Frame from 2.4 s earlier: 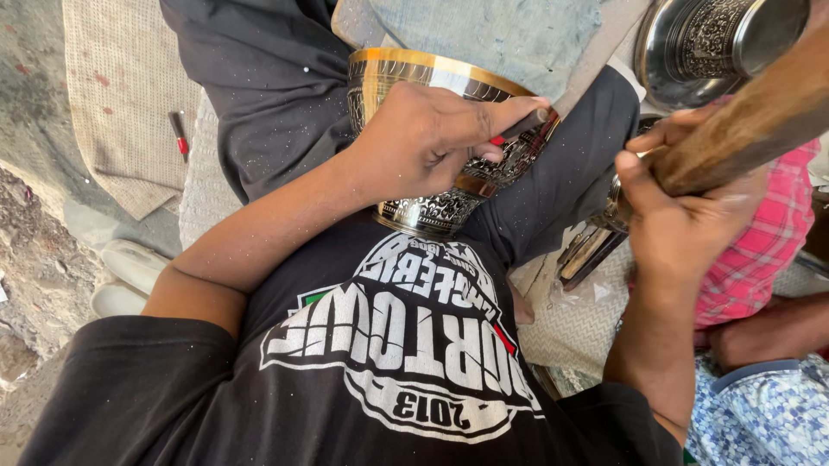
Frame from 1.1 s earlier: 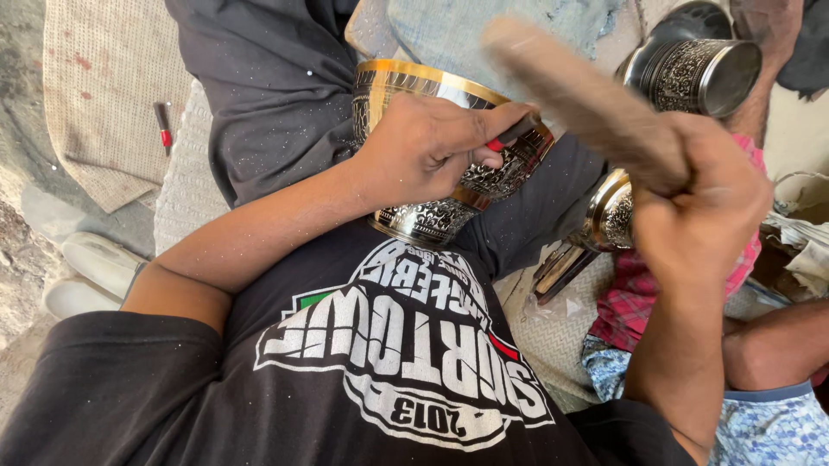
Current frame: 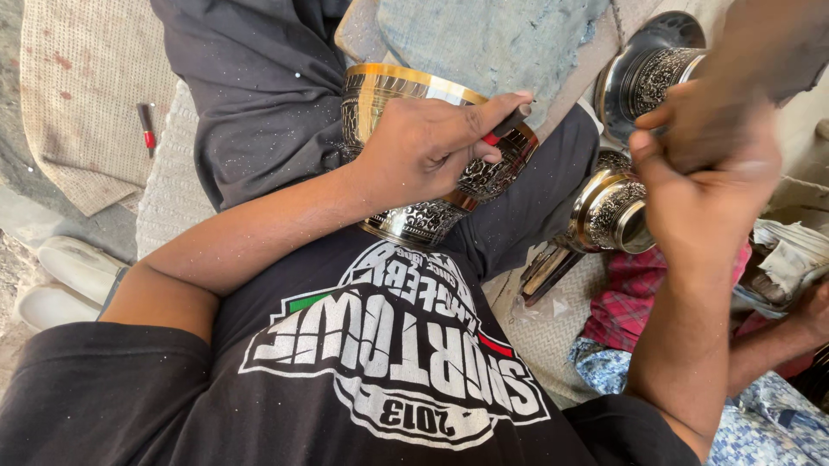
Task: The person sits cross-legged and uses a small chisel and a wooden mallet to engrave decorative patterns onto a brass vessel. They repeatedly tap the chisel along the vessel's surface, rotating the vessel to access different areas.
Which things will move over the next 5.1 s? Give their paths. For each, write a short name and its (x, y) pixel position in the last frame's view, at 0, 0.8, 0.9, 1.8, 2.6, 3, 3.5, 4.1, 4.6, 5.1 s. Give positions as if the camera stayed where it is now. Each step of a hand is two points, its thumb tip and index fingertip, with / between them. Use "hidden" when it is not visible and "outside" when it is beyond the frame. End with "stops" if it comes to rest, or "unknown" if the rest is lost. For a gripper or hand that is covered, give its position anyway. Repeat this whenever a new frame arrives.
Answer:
engraved brass vessel with wide gold rim: (434, 153) (434, 153) (434, 153) (434, 153) (434, 153) (434, 153) (434, 153) (434, 153) (434, 153) (557, 95)
small chisel with red band: (505, 126) (506, 87) (505, 94) (511, 103) (531, 73) (546, 21) outside outside (703, 36) (581, 12)
wooden stick mallet: (738, 84) (653, 43) (553, 77) (544, 82) (605, 70) outside outside outside outside (685, 91)
left hand: (480, 138)/(523, 94) (481, 100)/(518, 65) (486, 105)/(518, 69) (501, 112)/(522, 87) (508, 80)/(542, 59) (533, 41)/outside outside outside (672, 45)/(714, 15) (604, 19)/outside
right hand: (642, 142)/(688, 102) (590, 105)/(619, 76) (607, 110)/(599, 91) (570, 110)/(567, 99) (591, 110)/(599, 99) (640, 29)/(664, 4) outside outside (796, 47)/outside (641, 120)/(645, 105)

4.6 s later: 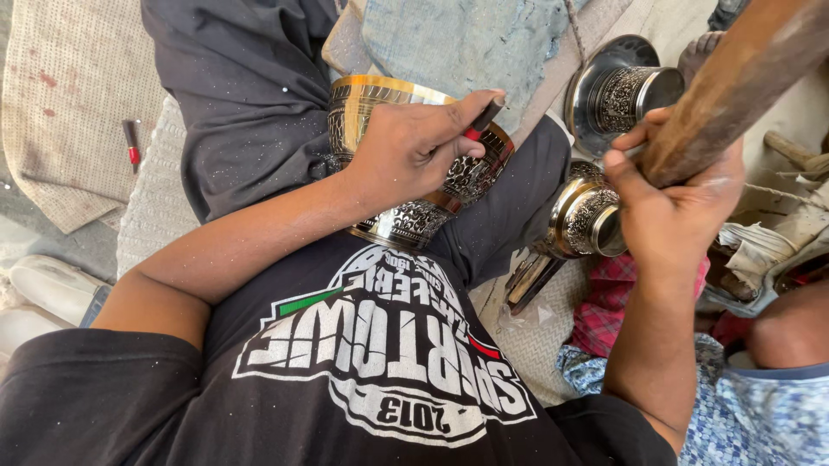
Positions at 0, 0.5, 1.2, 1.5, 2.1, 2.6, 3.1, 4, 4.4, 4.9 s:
engraved brass vessel with wide gold rim: (417, 158) (384, 164) (380, 154) (374, 151) (368, 160) (355, 263) stops
small chisel with red band: (483, 119) (215, 98) (208, 103) (161, 85) (233, 85) (574, 105) (638, 268) (632, 325) (606, 343) (556, 360)
wooden stick mallet: (725, 93) (494, 194) (491, 243) (503, 218) (504, 244) (629, 237) (668, 257) (654, 299) (647, 329) (619, 315)
left hand: (449, 131)/(481, 90) (257, 107)/(205, 15) (269, 118)/outside (204, 69)/outside (283, 65)/outside (565, 155)/(641, 43) (587, 274)/(672, 256) (561, 326)/(675, 302) (530, 348)/(651, 329) (480, 361)/(587, 346)
right hand: (610, 141)/(663, 100) (439, 236)/(452, 210) (448, 249)/(445, 228) (451, 219)/(446, 215) (476, 228)/(451, 222) (577, 237)/(575, 225) (603, 303)/(650, 280) (666, 350)/(714, 324) (654, 365)/(694, 343) (626, 377)/(666, 350)

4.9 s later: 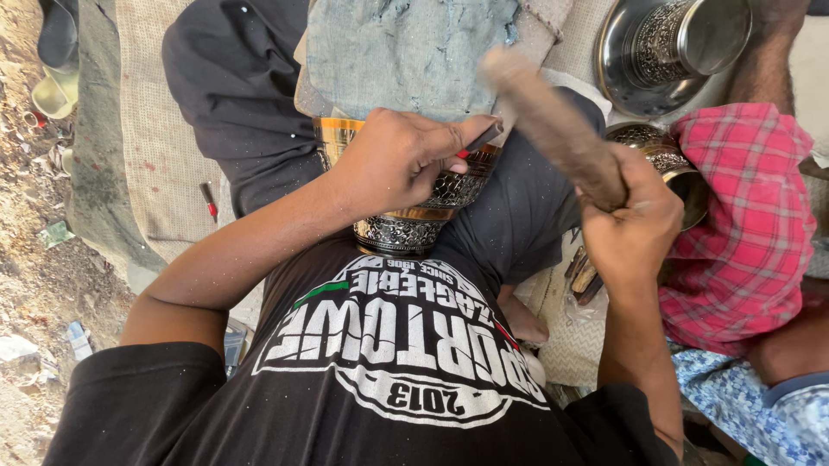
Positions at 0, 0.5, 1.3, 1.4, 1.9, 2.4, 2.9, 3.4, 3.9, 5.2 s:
small chisel with red band: (479, 141) (453, 174) (409, 207) (408, 212) (401, 234) (393, 255) (378, 280) (371, 297) (362, 313) (335, 312)
wooden stick mallet: (560, 132) (610, 146) (489, 185) (575, 177) (508, 208) (467, 227) (480, 256) (511, 264) (433, 291) (443, 284)
left hand: (433, 155)/(491, 121) (413, 187)/(462, 155) (383, 218)/(415, 189) (383, 222)/(416, 196) (385, 243)/(407, 222) (367, 262)/(396, 243) (364, 287)/(380, 272) (358, 298)/(371, 289) (355, 316)/(363, 305) (337, 323)/(335, 306)
right hand: (578, 186)/(597, 149) (547, 212)/(574, 183) (508, 231)/(517, 208) (503, 239)/(523, 214) (489, 247)/(489, 227) (490, 263)/(496, 245) (467, 292)/(473, 277) (464, 299)/(473, 288) (456, 315)/(453, 309) (440, 312)/(425, 307)

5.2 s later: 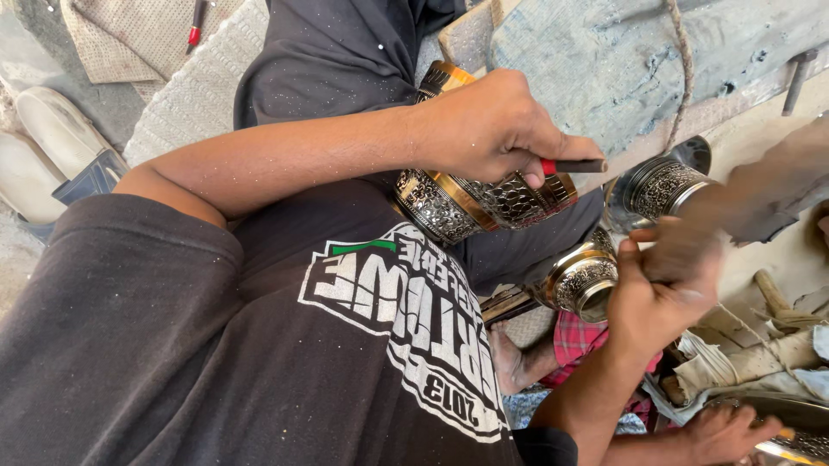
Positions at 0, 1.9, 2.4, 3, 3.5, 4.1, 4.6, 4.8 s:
engraved brass vessel with wide gold rim: (477, 163) (560, 98) (594, 51) (630, 29) stops
small chisel with red band: (570, 166) outside outside (711, 22) (731, 8) (724, 17) (702, 25) (710, 25)
wooden stick mallet: (732, 207) (628, 170) (647, 122) (749, 138) outside outside (810, 98) (818, 98)
left hand: (536, 184)/(600, 154) outside outside (674, 44)/outside (702, 35)/outside (692, 35)/outside (676, 37)/outside (688, 36)/outside
right hand: (638, 243)/(673, 225) (625, 157)/(585, 151) (636, 115)/(596, 126) (667, 150)/(700, 145) (809, 85)/outside outside outside outside

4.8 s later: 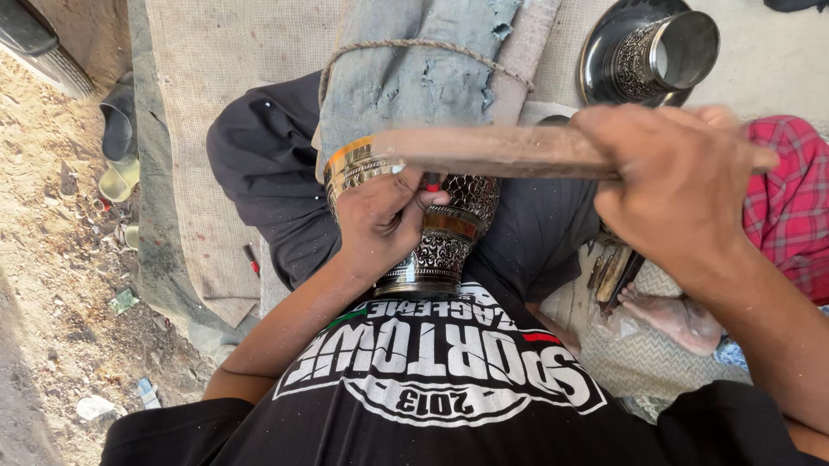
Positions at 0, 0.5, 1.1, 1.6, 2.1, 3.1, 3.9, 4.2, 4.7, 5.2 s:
small chisel with red band: (433, 183) (428, 177) (422, 173) (415, 157) (416, 151) (414, 148) (416, 140) (388, 112) (457, 163) (464, 188)
wooden stick mallet: (557, 151) (519, 143) (508, 141) (505, 86) (524, 77) (521, 87) (525, 135) (570, 136) (509, 171) (557, 185)
left hand: (435, 187)/(430, 159) (425, 188)/(426, 150) (416, 184)/(420, 141) (421, 174)/(411, 124) (407, 170)/(416, 117) (398, 170)/(413, 120) (398, 163)/(415, 112) (397, 142)/(394, 73) (427, 178)/(473, 143) (443, 209)/(468, 184)
right hand: (609, 156)/(581, 116) (593, 163)/(579, 134) (584, 163)/(576, 138) (579, 121)/(562, 93) (608, 106)/(591, 69) (599, 144)/(569, 89) (585, 185)/(565, 121) (520, 202)/(556, 175) (528, 218)/(543, 193) (583, 231)/(595, 194)

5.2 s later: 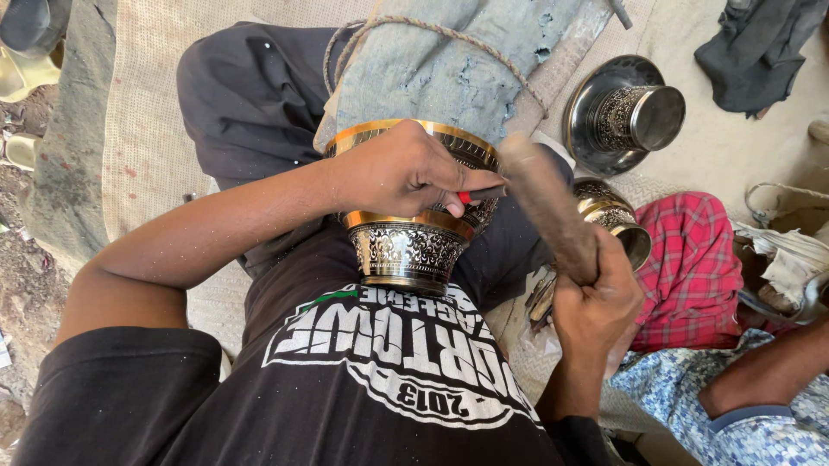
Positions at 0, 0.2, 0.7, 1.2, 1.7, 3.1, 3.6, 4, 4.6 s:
small chisel with red band: (482, 194) (481, 203) (470, 212) (477, 191) (471, 204) (476, 146) (477, 133) (480, 116) (476, 105)
wooden stick mallet: (551, 210) (547, 218) (621, 247) (549, 214) (607, 231) (592, 192) (531, 176) (563, 135) (519, 141)
left hand: (455, 209)/(488, 191) (452, 215)/(485, 203) (438, 216)/(426, 213) (450, 205)/(505, 182) (437, 205)/(477, 203) (420, 137)/(493, 138) (416, 129)/(499, 127) (437, 122)/(506, 94) (439, 117)/(499, 90)
right hand: (561, 255)/(582, 226) (553, 261)/(577, 236) (533, 268)/(561, 250) (503, 263)/(530, 242) (509, 257)/(543, 235) (507, 224)/(536, 208) (506, 217)/(540, 197) (545, 188)/(583, 162) (537, 201)/(550, 176)

